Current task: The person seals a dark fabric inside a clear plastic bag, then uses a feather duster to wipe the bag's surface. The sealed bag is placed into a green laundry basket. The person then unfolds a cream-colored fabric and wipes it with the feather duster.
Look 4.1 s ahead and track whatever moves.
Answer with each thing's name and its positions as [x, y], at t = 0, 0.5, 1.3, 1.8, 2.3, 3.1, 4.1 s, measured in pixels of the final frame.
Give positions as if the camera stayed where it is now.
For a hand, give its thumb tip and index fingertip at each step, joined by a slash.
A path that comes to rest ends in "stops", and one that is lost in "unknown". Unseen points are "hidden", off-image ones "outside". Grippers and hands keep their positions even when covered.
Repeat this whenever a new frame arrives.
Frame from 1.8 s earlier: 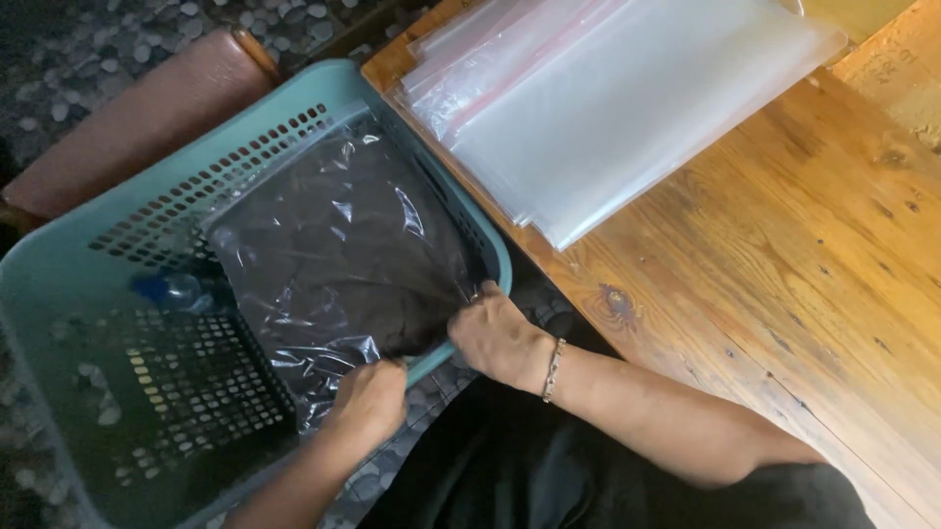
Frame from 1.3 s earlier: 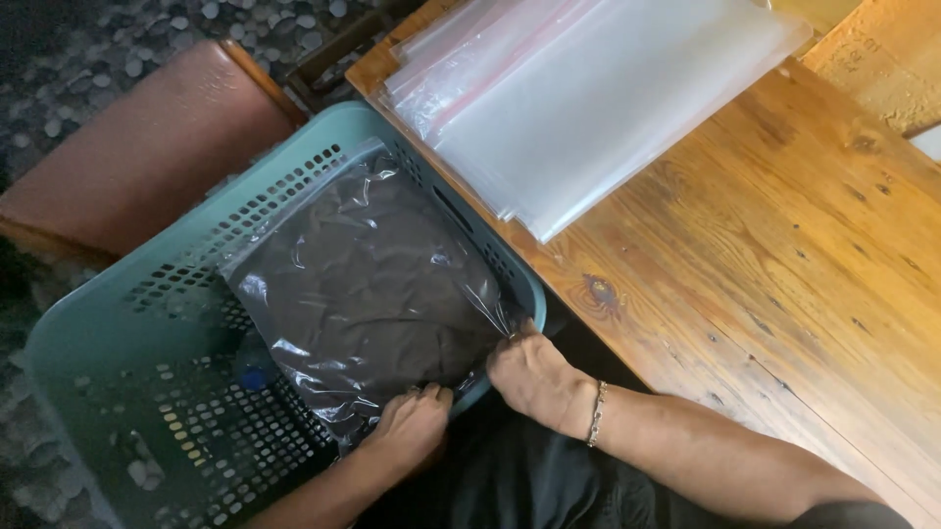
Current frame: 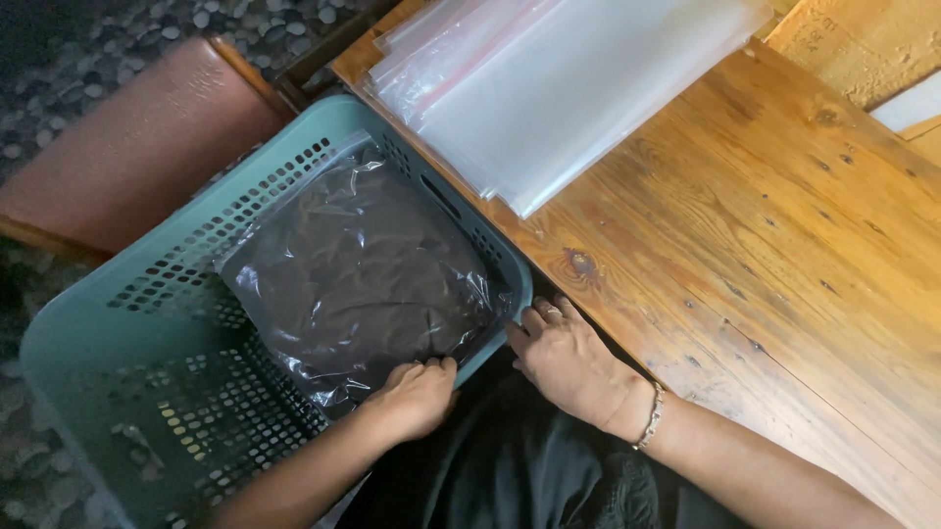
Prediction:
dark fabric in clear plastic bag: [362, 279] [606, 237] stops
green laundry basket: [262, 331] [494, 189] stops
left hand: [455, 387]/[451, 371] [487, 377]/[468, 360] [865, 397]/[877, 379] outside outside outside [931, 234]/[854, 168]
right hand: [521, 363]/[512, 328] [626, 380]/[635, 342] outside outside outside outside outside

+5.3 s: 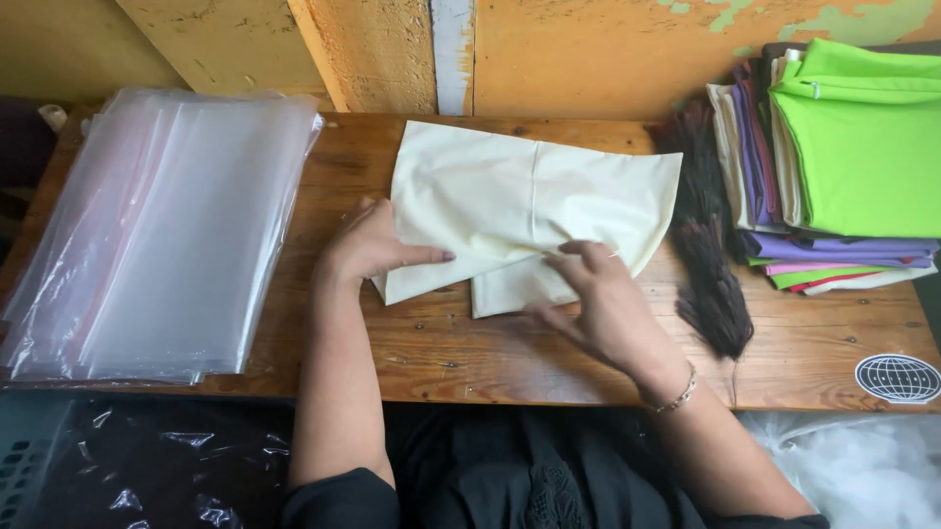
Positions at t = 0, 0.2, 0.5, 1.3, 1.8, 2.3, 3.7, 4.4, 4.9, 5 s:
cream fabric cover: [529, 209] [527, 215] [531, 197] [515, 257] [498, 234] [494, 278] [505, 259] stops
dark feather duster: [706, 235] [706, 235] [706, 235] [706, 235] [706, 235] [700, 231] [637, 166] [593, 193] [680, 202] [567, 214]
left hand: [452, 262]/[399, 225] [444, 300]/[418, 257] [401, 216]/[396, 207] [461, 234]/[440, 210] [491, 216]/[479, 177] [569, 363]/[548, 301] [475, 223]/[448, 187] [430, 208]/[396, 170] stops
right hand: [533, 310]/[546, 260] [533, 296]/[541, 295] [639, 246]/[628, 235] [555, 253]/[563, 228] [632, 259]/[647, 230] [764, 328]/[765, 298] [658, 248]/[669, 230] [598, 275]/[603, 244] [677, 281]/[687, 270] [591, 333]/[596, 279]

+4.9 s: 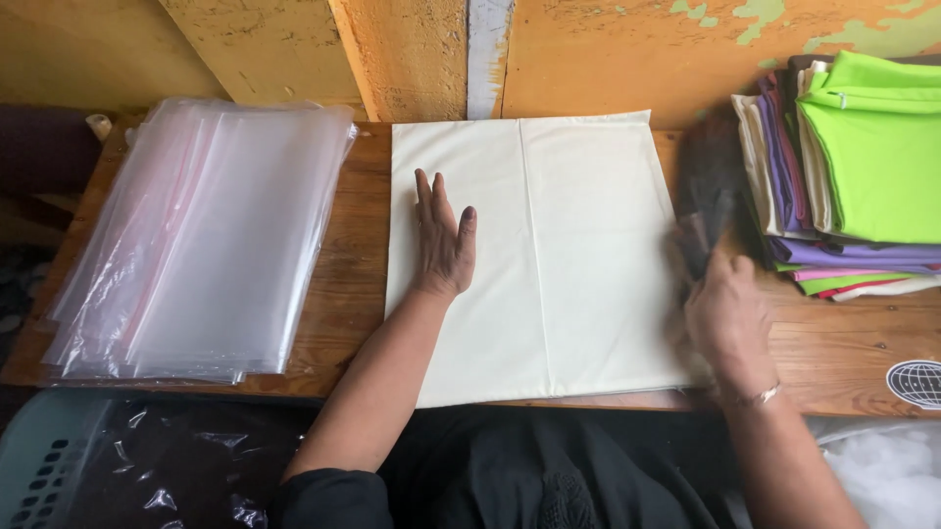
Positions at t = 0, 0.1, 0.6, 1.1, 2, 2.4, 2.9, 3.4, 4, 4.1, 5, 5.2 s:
cream fabric cover: [537, 262] [537, 262] [537, 262] [549, 277] [589, 293] [577, 279] [564, 273] stops
dark feather duster: [709, 206] [600, 217] [724, 219] [743, 218] [739, 211] [633, 237] [459, 278] [494, 215] [683, 199] [576, 226] [579, 209] [690, 196]
left hand: [470, 211]/[437, 174] [470, 211]/[435, 174] [521, 236]/[489, 207] [605, 332]/[609, 248] [626, 342]/[625, 267] [520, 287]/[495, 240] [525, 290]/[498, 242] [520, 284]/[493, 239] [513, 283]/[482, 237] stops
right hand: [704, 284]/[714, 273] [619, 335]/[625, 282] [732, 284]/[734, 254] [738, 286]/[740, 250] [739, 295]/[739, 255] [676, 309]/[669, 273] [539, 311]/[518, 282] [554, 292]/[542, 249] [690, 269]/[695, 259] [619, 321]/[620, 269] [631, 275]/[627, 239] [707, 263]/[710, 250]

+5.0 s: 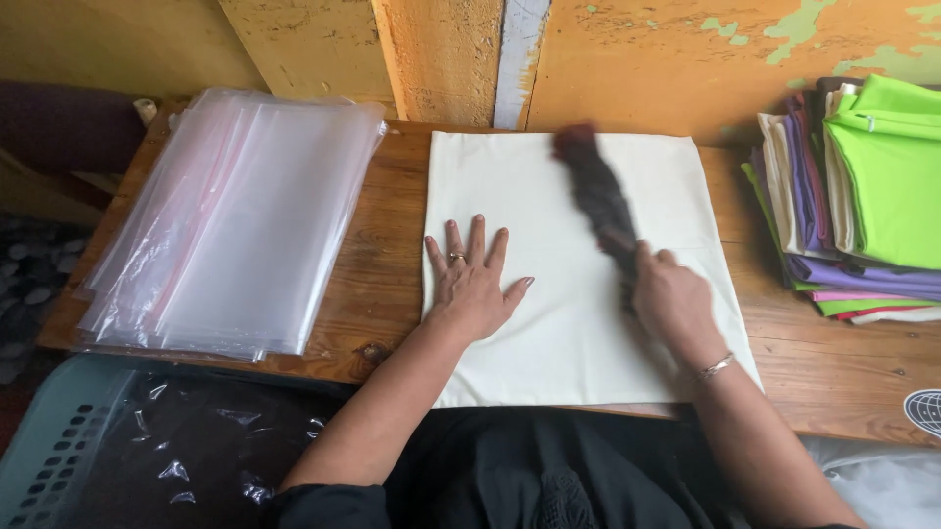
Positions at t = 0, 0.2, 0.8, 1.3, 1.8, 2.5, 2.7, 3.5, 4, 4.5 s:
cream fabric cover: [578, 269] [578, 269] [572, 268] [530, 267] [576, 265] [573, 274] [576, 276] [565, 265] stops
dark feather duster: [603, 206] [713, 200] [703, 243] [668, 257] [690, 189] [681, 195] [541, 249] [763, 223] [676, 233] [582, 230]
left hand: [526, 279]/[500, 235] [529, 276]/[501, 228] [527, 276]/[494, 228] [495, 271]/[431, 244] [598, 339]/[563, 323] [537, 292]/[501, 279] [530, 287]/[508, 279] [536, 255]/[508, 210] [519, 258]/[499, 215] [562, 291]/[547, 246]
right hand: [647, 283]/[644, 247] [724, 276]/[727, 263] [712, 339]/[720, 302] [680, 358]/[694, 313] [710, 269]/[709, 240] [689, 292]/[689, 255] [596, 330]/[576, 293] [758, 311]/[761, 294] [703, 322]/[698, 292] [622, 302]/[611, 273]

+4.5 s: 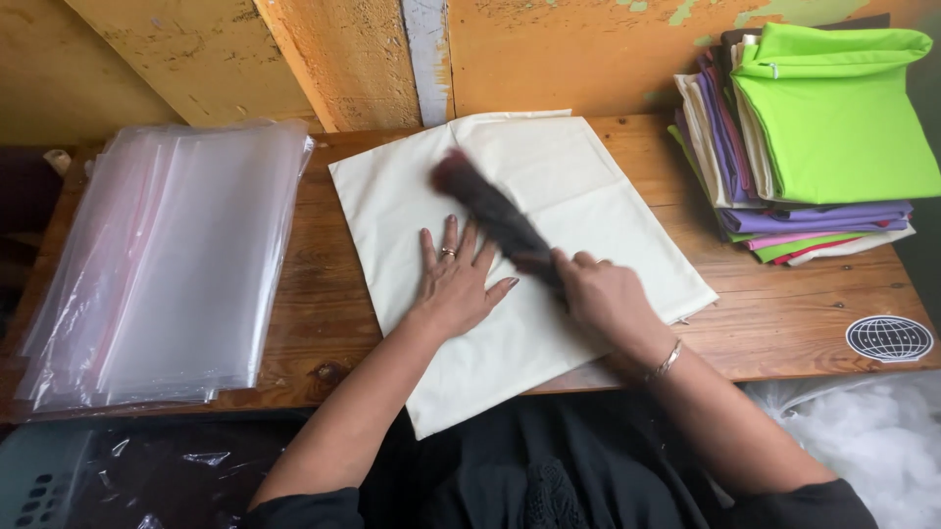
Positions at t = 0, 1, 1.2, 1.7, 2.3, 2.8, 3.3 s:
cream fabric cover: [507, 257] [471, 234] [466, 242] [459, 243] [458, 242] [507, 229] [506, 227]
dark feather duster: [500, 220] [683, 205] stops
left hand: [511, 280]/[493, 237] [543, 298]/[535, 296] [587, 329]/[584, 316] [588, 313]/[586, 289] [560, 292]/[566, 297] [387, 301]/[394, 303] [495, 286]/[498, 272]
right hand: [572, 282]/[559, 254] [659, 323]/[639, 283] [633, 309]/[621, 294] [603, 285]/[601, 302] [604, 278]/[603, 288] [696, 247]/[694, 250] [630, 277]/[644, 238]

